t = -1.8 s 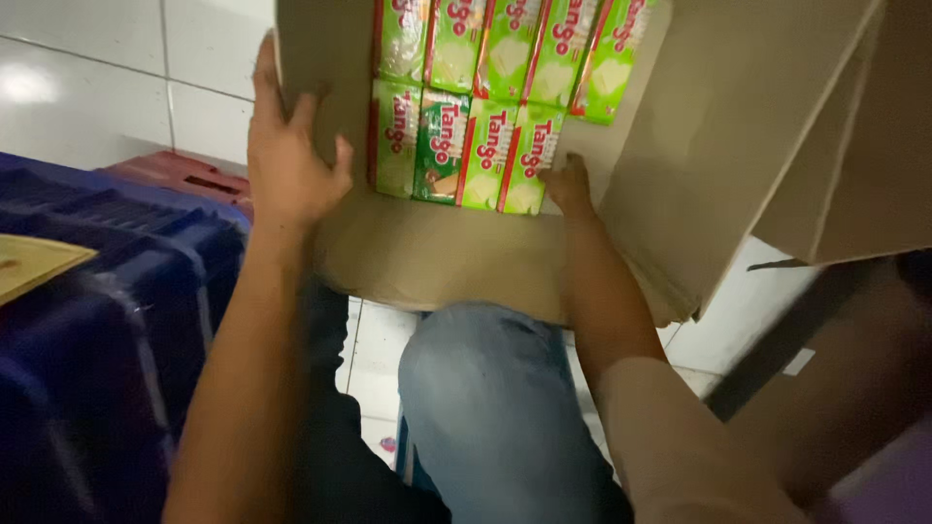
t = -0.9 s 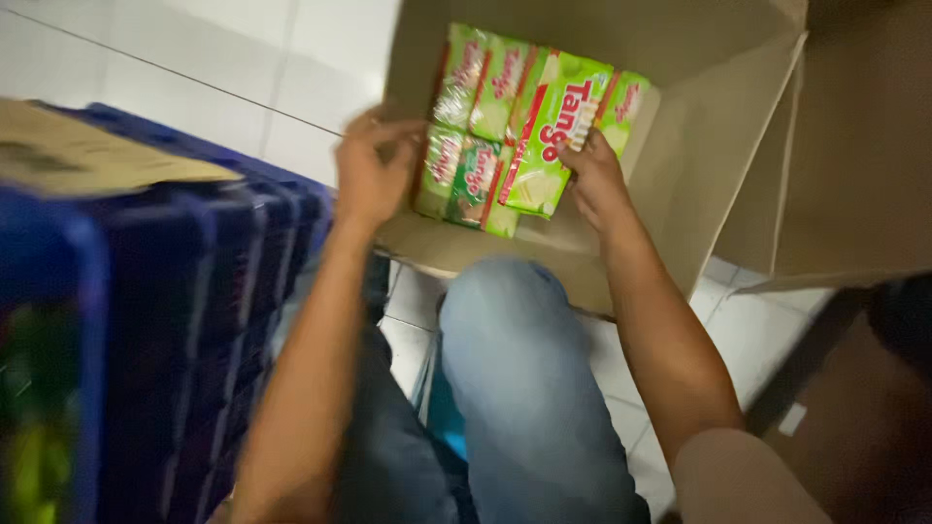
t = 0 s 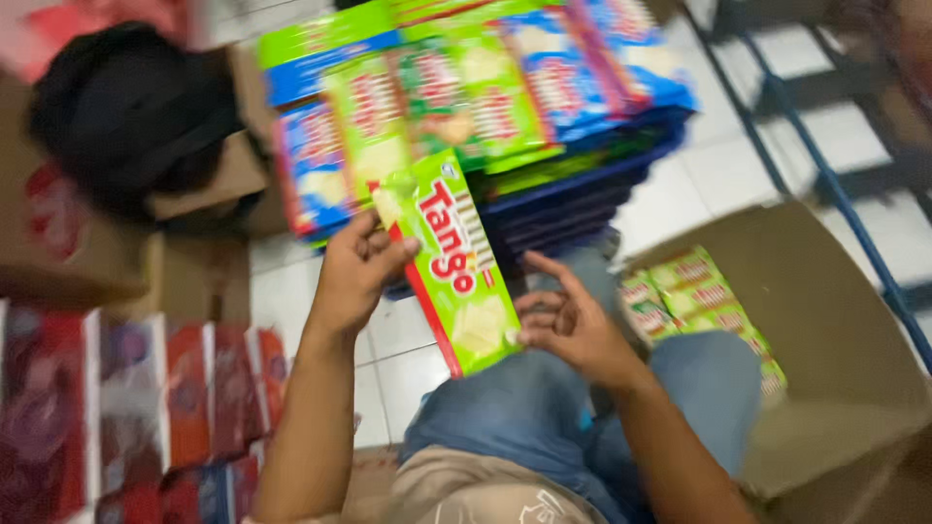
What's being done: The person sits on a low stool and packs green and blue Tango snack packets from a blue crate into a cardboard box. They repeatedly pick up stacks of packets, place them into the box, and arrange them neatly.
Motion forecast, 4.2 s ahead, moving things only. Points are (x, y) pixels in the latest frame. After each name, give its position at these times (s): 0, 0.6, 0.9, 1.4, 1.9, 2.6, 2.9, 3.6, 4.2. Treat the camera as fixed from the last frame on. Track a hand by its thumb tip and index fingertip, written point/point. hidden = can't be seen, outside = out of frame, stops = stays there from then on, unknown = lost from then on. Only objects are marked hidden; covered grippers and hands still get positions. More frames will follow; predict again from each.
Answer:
light green Tango wafer stack: (449, 262) (326, 173) (334, 167) (343, 163) (355, 195) stops
light green Tango wafer stack: (748, 272) (748, 272) (748, 272) (748, 272) (748, 272) (748, 272) (748, 272) (810, 261) (905, 265)
left hand: (421, 242)/(412, 207) (291, 164)/(281, 140) (317, 169)/(289, 132) (316, 161)/(290, 124) (308, 194)/(288, 158) (721, 299)/(731, 272) (748, 317)/(756, 286) (732, 249)/(736, 213) (785, 310)/(761, 258)
right hand: (523, 339)/(531, 257) (352, 249)/(362, 208) (366, 231)/(357, 228) (374, 236)/(349, 211) (551, 303)/(547, 287) (688, 400)/(686, 400) (683, 397)/(694, 408) (696, 306)/(694, 305) (818, 298)/(831, 293)

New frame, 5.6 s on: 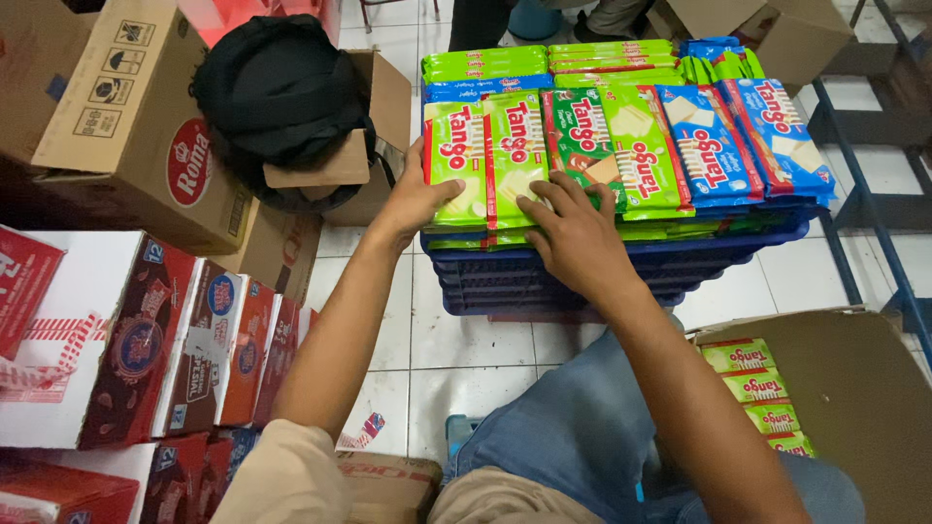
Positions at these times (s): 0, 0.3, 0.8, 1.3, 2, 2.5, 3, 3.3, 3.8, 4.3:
light green Tango wafer stack: (456, 163) (452, 161) (448, 166) (486, 284) stops
dark green Tango wafer stack: (686, 400) (686, 400) (686, 400) (686, 400) (686, 400) (693, 382) (674, 409) (727, 421) (887, 409) (665, 176)
left hand: (477, 190)/(433, 139) (461, 165)/(421, 133) (459, 170)/(418, 121) (468, 207)/(428, 164) (766, 398)/(772, 377) (739, 384)/(758, 373) (715, 396)/(734, 389) (731, 412)/(746, 400) (763, 437)/(775, 425) (653, 347)/(652, 294)
right hand: (530, 234)/(520, 204) (527, 233)/(522, 204) (514, 234)/(515, 199) (787, 393)/(802, 367) (707, 462)/(706, 460) (678, 386)/(678, 396) (658, 412)/(656, 414) (699, 420)/(699, 430) (877, 427)/(890, 424) (697, 185)/(689, 161)

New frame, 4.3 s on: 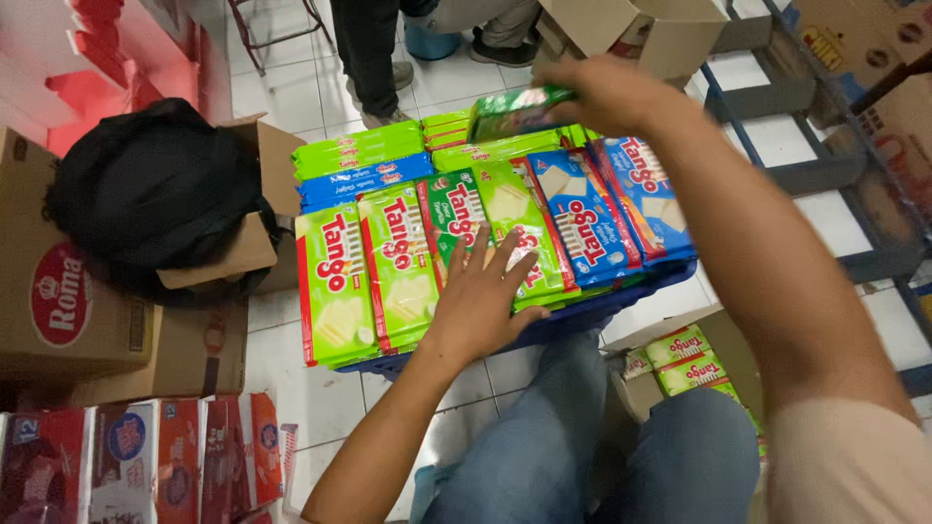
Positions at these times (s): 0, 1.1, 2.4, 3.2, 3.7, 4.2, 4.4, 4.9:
dark green Tango wafer stack: (520, 112) (473, 145) (468, 146) (489, 152) stops
light green Tango wafer stack: (636, 362) (636, 362) (636, 362) (636, 362) (636, 362) (636, 362) (642, 349) (673, 374)
left hand: (546, 314)/(534, 253) (540, 315)/(532, 254) (536, 312)/(527, 252) (574, 310)/(553, 255) (759, 410)/(772, 395) (756, 342)/(801, 308) (763, 323)/(798, 294) (759, 340)/(798, 316)
right hand: (557, 116)/(545, 91) (499, 157)/(484, 121) (507, 149)/(478, 139) (728, 162)/(728, 132) (766, 422)/(773, 412) (693, 417)/(695, 412) (684, 357)/(691, 359) (712, 363)/(711, 367)

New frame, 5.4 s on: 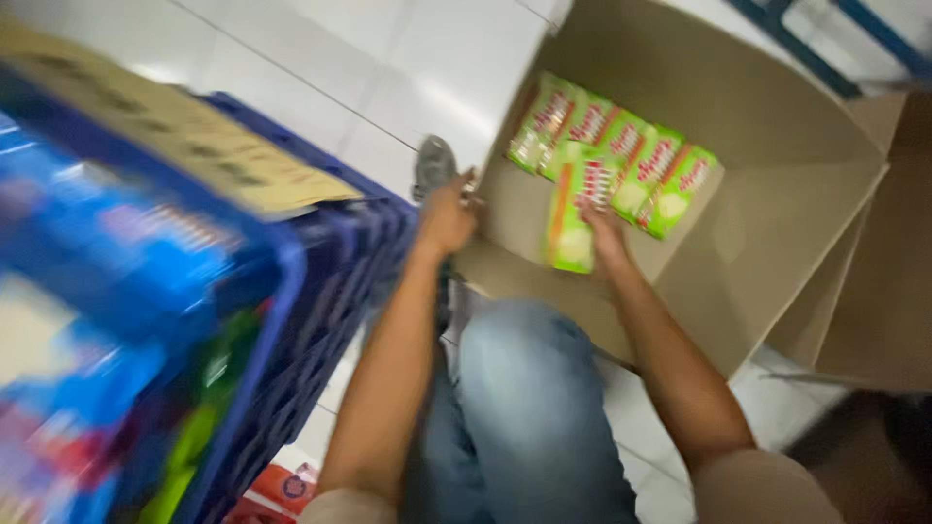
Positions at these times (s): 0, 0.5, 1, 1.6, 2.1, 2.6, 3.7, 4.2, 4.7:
light green Tango wafer stack: (580, 208) (489, 153) outside outside outside outside outside stops
left hand: (476, 201)/(477, 170) (271, 516)/(271, 447) outside outside outside outside outside outside outside
right hand: (580, 203)/(585, 203) (434, 233)/(419, 171) outside outside outside outside outside outside outside

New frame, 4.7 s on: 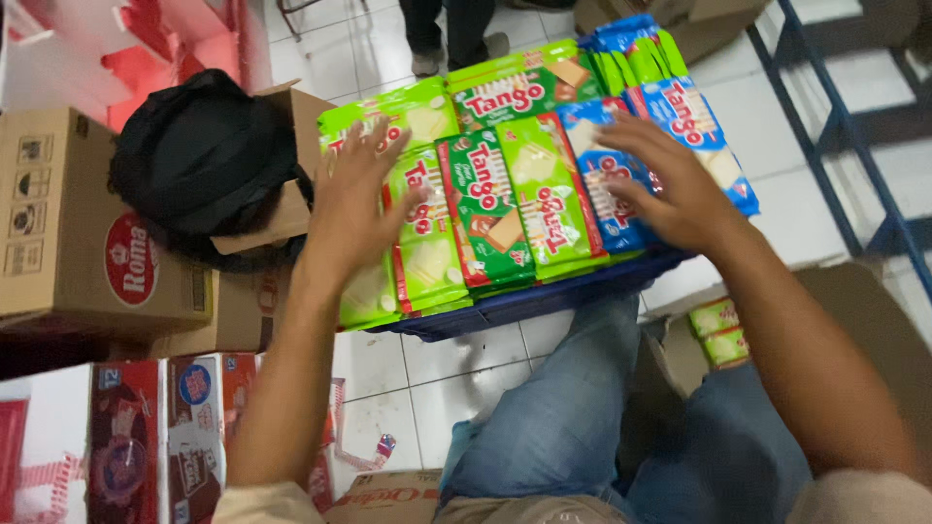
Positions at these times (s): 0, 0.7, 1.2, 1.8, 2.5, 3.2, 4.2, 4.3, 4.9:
light green Tango wafer stack: hidden (858, 426) (868, 296) (856, 252) (860, 335) (725, 59) (514, 67) (526, 55) (641, 59)
left hand: (426, 195)/(410, 139) (762, 332)/(756, 301) (792, 247)/(816, 181) (781, 268)/(802, 232) (795, 284)/(804, 262) (494, 204)/(486, 158) (490, 184)/(476, 143) stops
right hand: (613, 183)/(602, 138) (783, 423)/(785, 411) (812, 310)/(843, 316) (836, 264)/(837, 271) (851, 352)/(857, 344) (769, 98)/(800, 47) (524, 55)/(520, 39) (536, 34)/(529, 21) (654, 55)/(664, 54)

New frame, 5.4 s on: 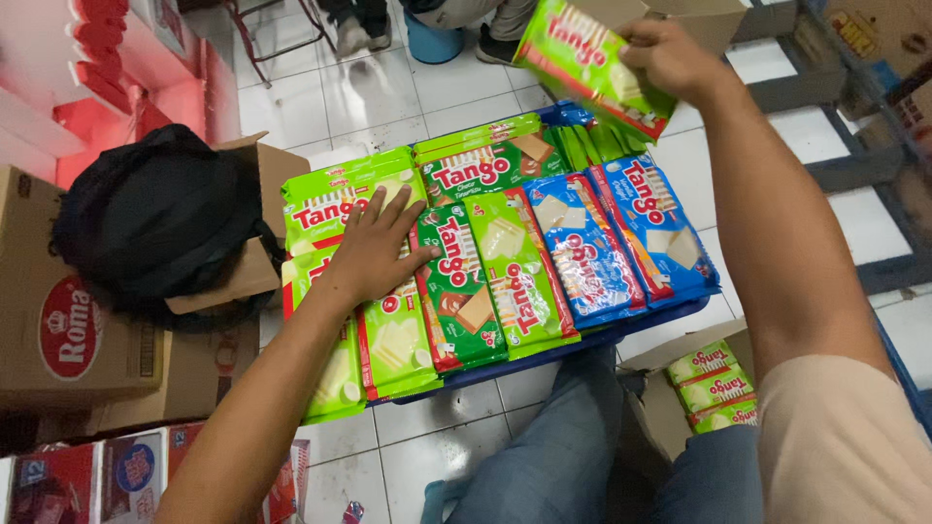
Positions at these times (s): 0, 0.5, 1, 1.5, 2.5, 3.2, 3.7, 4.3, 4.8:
light green Tango wafer stack: (597, 65) (474, 160) (474, 163) (490, 139) stops
light green Tango wafer stack: hidden hidden hidden hidden (786, 444) (774, 480) (808, 404) (469, 182) (342, 151)
left hand: (438, 249)/(425, 200) (438, 249)/(414, 188) (438, 248)/(422, 193) (469, 269)/(465, 217) (771, 405)/(778, 376) (760, 395)/(761, 367) (851, 390)/(872, 332) (408, 215)/(391, 188) (281, 162)/(259, 145)
right hand: (619, 52)/(611, 45) (486, 147)/(468, 135) (486, 164)/(466, 138) (675, 201)/(662, 150) (776, 459)/(793, 468) (770, 479)/(779, 490) (860, 427)/(865, 405) (586, 231)/(574, 164) (388, 146)/(386, 114)

